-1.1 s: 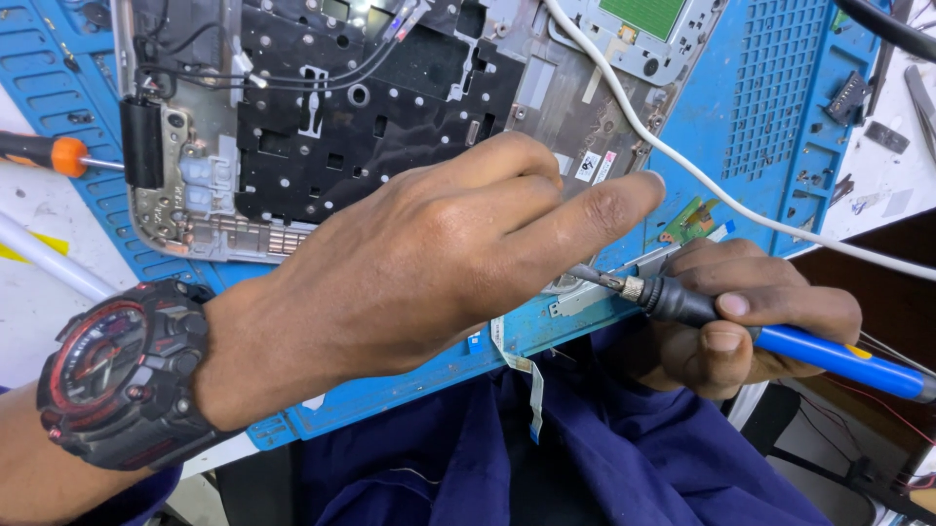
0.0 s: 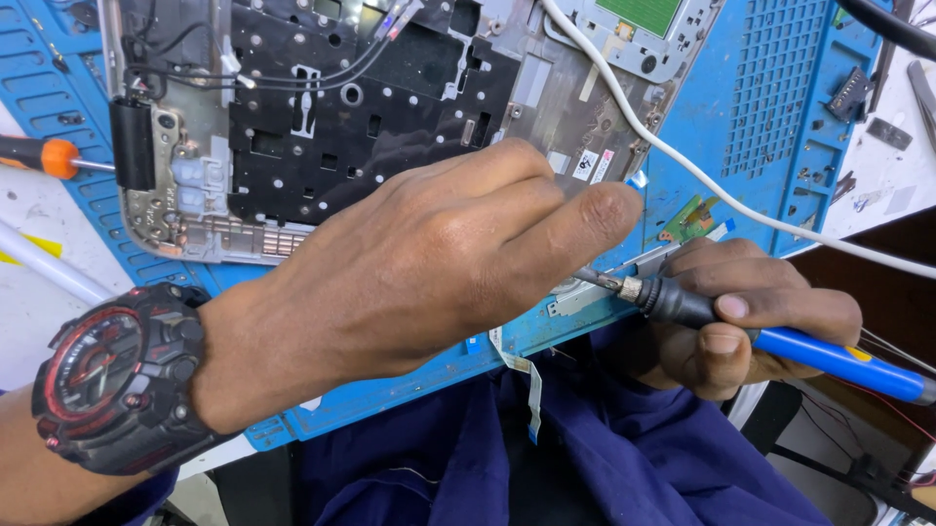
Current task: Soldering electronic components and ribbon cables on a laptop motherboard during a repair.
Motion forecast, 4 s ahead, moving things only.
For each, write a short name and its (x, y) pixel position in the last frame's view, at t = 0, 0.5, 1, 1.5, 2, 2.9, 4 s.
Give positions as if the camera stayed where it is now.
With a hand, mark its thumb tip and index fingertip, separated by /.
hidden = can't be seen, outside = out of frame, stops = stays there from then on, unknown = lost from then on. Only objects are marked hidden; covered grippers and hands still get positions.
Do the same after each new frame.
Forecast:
blue soldering iron: (760, 336) (781, 332) (773, 332) (781, 320) (760, 309) (765, 321) (803, 328)
left hand: (523, 221)/(619, 203) (519, 217)/(624, 199) (527, 221)/(626, 207) (541, 222)/(575, 237) (520, 223)/(547, 224) (526, 229)/(564, 222) (531, 234)/(559, 221)
right hand: (727, 327)/(743, 310) (756, 319)/(768, 310) (750, 322)/(762, 311) (748, 301)/(757, 296) (726, 294)/(732, 284) (728, 314)/(731, 298) (797, 313)/(796, 304)

